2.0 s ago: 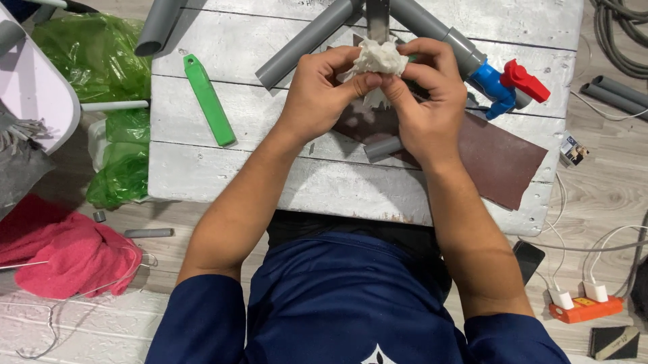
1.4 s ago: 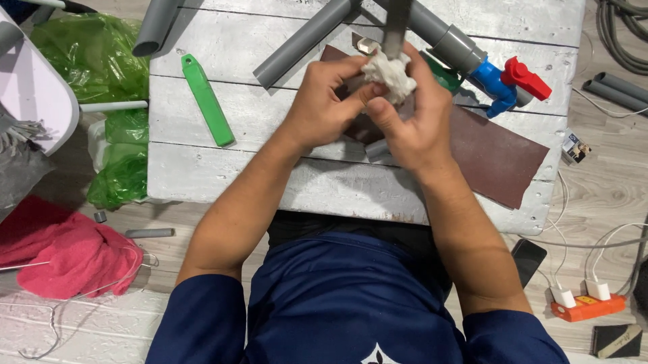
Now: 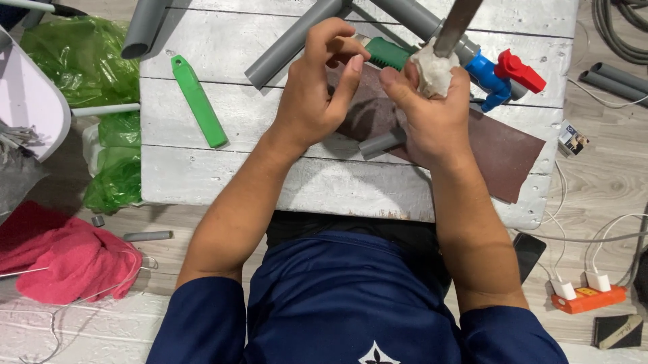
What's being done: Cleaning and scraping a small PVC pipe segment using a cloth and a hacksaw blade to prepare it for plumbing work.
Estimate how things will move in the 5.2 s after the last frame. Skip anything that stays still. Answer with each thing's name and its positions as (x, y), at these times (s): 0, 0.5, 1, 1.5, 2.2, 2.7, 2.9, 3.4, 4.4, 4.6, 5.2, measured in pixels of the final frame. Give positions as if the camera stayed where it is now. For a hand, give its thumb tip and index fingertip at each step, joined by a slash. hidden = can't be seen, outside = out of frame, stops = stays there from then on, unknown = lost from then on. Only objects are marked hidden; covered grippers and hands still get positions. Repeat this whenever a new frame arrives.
hacksaw blade: (459, 22) (408, 26) (334, 20) (346, 19) (332, 15) (321, 12) (327, 11) (412, 21) (448, 20) (450, 23) (489, 30)
crumpled white cloth: (433, 71) (401, 66) (371, 64) (361, 49) (341, 43) (353, 44) (354, 46) (385, 78) (415, 65) (418, 65) (433, 78)
left hand: (359, 63)/(350, 30) (389, 98)/(391, 57) (385, 91)/(387, 55) (371, 68)/(372, 64) (330, 35)/(343, 24) (341, 44)/(352, 41) (339, 45)/(353, 49) (373, 89)/(376, 43) (373, 104)/(403, 69) (369, 87)/(394, 58) (331, 46)/(341, 22)
right hand: (390, 76)/(405, 77) (381, 88)/(386, 67) (381, 90)/(376, 48) (363, 95)/(385, 31) (372, 89)/(370, 81) (374, 80)/(374, 76) (379, 82)/(378, 68) (362, 89)/(368, 70) (406, 62)/(381, 55) (411, 64)/(389, 68) (399, 69)/(406, 95)

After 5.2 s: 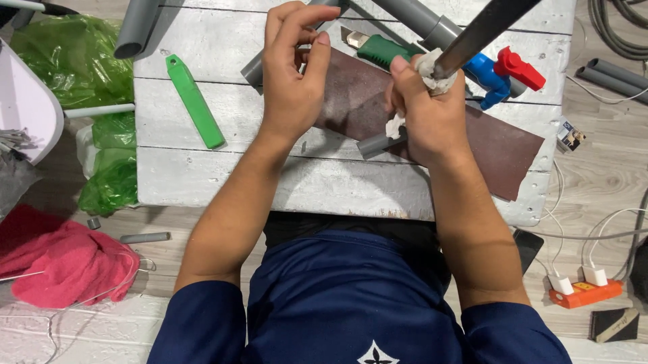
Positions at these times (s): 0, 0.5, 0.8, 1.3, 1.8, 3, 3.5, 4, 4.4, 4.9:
hacksaw blade: (488, 25) (465, 24) (441, 19) (405, 24) (488, 57) (469, 81) (441, 90) (437, 88) (407, 87) (388, 89)
crumpled white cloth: (431, 75) (425, 70) (417, 73) (395, 84) (431, 148) (460, 187) (438, 196) (438, 195) (421, 189) (412, 185)
short gray PVC pipe segment: (380, 145) (380, 145) (380, 145) (380, 145) (380, 145) (386, 119) (370, 110) (369, 91) (366, 88) (366, 101)
left hand: (327, 42)/(338, 17) (326, 41)/(336, 19) (322, 44)/(332, 18) (321, 46)/(327, 20) (320, 44)/(316, 21) (375, 130)/(376, 108) (386, 122)/(387, 99) (361, 76)/(380, 70) (353, 71)/(349, 75) (362, 81)/(355, 80)
right hand: (396, 65)/(404, 91) (401, 63)/(389, 99) (376, 90)/(394, 93) (369, 95)/(365, 111) (412, 148)/(417, 166) (444, 193)/(451, 211) (425, 199)/(440, 220) (424, 197)/(438, 221) (409, 191)/(420, 207) (402, 186)/(414, 202)

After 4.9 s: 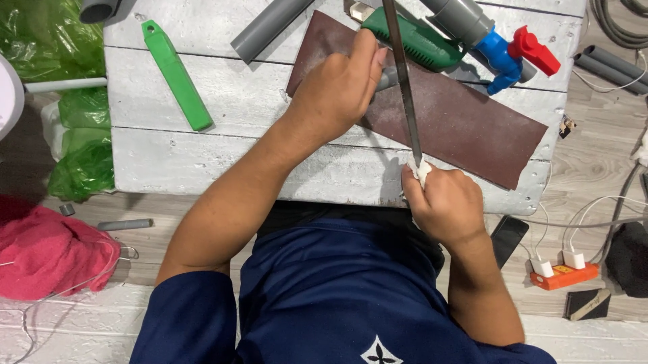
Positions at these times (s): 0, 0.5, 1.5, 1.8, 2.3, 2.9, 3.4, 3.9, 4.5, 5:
hacksaw blade: (401, 67) (400, 68) (404, 66) (403, 66) (406, 68) (413, 66) (426, 74) (558, 73) (442, 52) (433, 53)
crumpled white cloth: (420, 172) (419, 171) (422, 169) (423, 169) (424, 171) (425, 171) (429, 176) (467, 174) (431, 163) (425, 156)
short gray PVC pipe segment: (384, 80) (381, 79) (383, 74) (383, 76) (387, 71) (381, 48) (392, 45) (396, 42) (397, 44) (402, 59)
left hand: (380, 56)/(372, 55) (376, 52)/(371, 52) (378, 53)/(372, 52) (381, 54)/(376, 54) (380, 55)/(376, 52) (383, 49)/(373, 23) (397, 62)/(373, 42) (382, 53)/(377, 50) (379, 47)/(367, 68) (391, 60)/(376, 82)
right hand: (410, 173)/(421, 190) (408, 173)/(424, 193) (411, 174)/(425, 197) (411, 173)/(426, 195) (412, 173)/(427, 197) (413, 174)/(424, 194) (417, 177)/(423, 199) (442, 165)/(440, 194) (416, 165)/(422, 179) (413, 158)/(421, 173)

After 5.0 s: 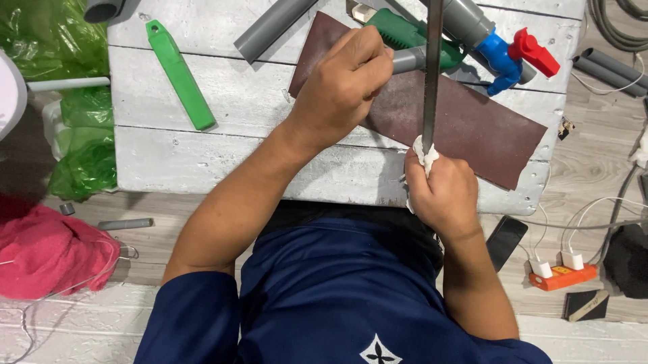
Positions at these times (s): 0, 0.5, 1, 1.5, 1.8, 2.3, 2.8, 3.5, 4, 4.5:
hacksaw blade: (432, 56) (427, 57) (426, 56) (428, 54) (402, 53) (380, 50) (385, 58) (394, 61) stops
crumpled white cloth: (424, 157) (424, 154) (423, 154) (425, 151) (414, 144) (403, 133) (405, 149) (413, 156) stops
short gray PVC pipe segment: (403, 61) (402, 63) (393, 43) (380, 65) (372, 68) (370, 66) (372, 69) (368, 78) (375, 82) (376, 84)
left hand: (392, 62)/(377, 84) (390, 64)/(376, 86) (384, 52)/(381, 34) (380, 69)/(371, 41) (370, 91)/(360, 56) (368, 72)/(353, 66) (369, 66)/(351, 66) (386, 99)/(362, 63) (371, 93)/(356, 85) (367, 90)/(369, 72)
right hand: (413, 159)/(420, 174) (412, 157)/(421, 178) (412, 158)/(418, 176) (414, 154)/(419, 172) (405, 148)/(418, 167) (395, 135)/(418, 162) (398, 152)/(421, 183) (404, 158)/(422, 185) (406, 161)/(424, 185) (406, 161)/(427, 188)

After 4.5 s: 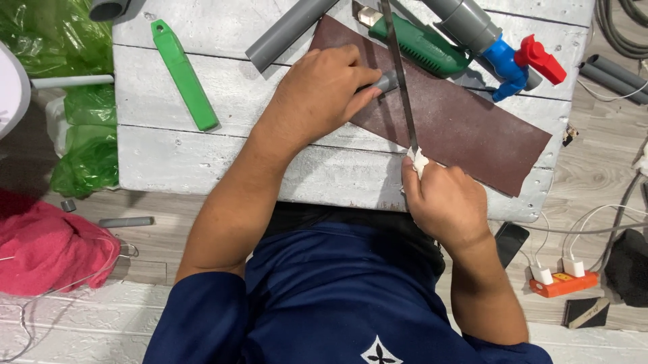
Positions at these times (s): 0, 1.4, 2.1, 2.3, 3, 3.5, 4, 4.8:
hacksaw blade: (399, 66) (394, 63) (390, 87) (395, 99) (391, 102) (379, 99) (366, 90) (365, 89)
crumpled white cloth: (417, 161) (418, 155) (418, 179) (419, 180) (427, 171) (437, 159) (427, 138) (428, 136)
short gray PVC pipe segment: (381, 85) (381, 85) (378, 108) (369, 117) (369, 117) (364, 118) (359, 113) (357, 114)
left hand: (372, 91)/(374, 74) (368, 97)/(368, 83) (388, 113)/(372, 101) (394, 86)/(394, 77) (386, 69)/(400, 73) (368, 77)/(369, 85) (346, 72)/(351, 75) (346, 65)/(348, 72)
right hand: (410, 162)/(430, 190) (410, 159)/(430, 186) (412, 176)/(432, 196) (413, 175)/(434, 196) (421, 173)/(449, 198) (429, 164)/(456, 165) (433, 146)/(443, 148) (433, 146)/(442, 142)

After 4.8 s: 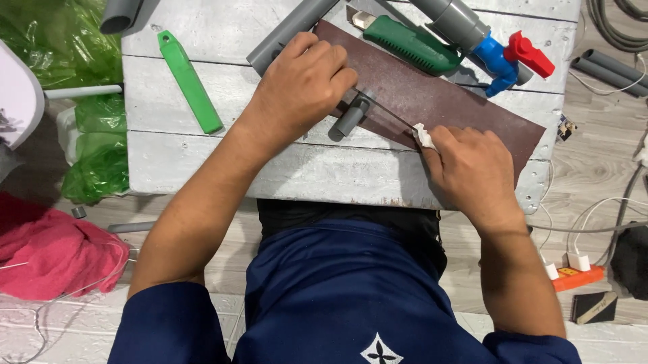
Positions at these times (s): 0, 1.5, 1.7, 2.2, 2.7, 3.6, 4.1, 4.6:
hacksaw blade: (358, 92) (367, 103) (365, 99) (350, 91) (359, 99) (349, 92) (353, 93) (354, 90)
crumpled white cloth: (423, 135) (431, 148) (426, 144) (414, 134) (423, 146) (409, 139) (411, 144) (413, 140)
short gray PVC pipe segment: (351, 116) (367, 128) (363, 127) (354, 120) (360, 126) (356, 121) stops
left hand: (339, 69)/(341, 75) (349, 78)/(352, 86) (346, 74)/(350, 82) (325, 61)/(330, 71) (338, 73)/(342, 82) (326, 63)/(331, 71) (330, 64)/(337, 70) (332, 62)/(340, 65)
right hand: (429, 145)/(438, 141) (437, 156)/(445, 154) (434, 154)/(441, 150) (421, 144)/(428, 138) (428, 154)/(436, 151) (415, 149)/(424, 145) (415, 152)/(424, 148) (416, 148)/(424, 141)

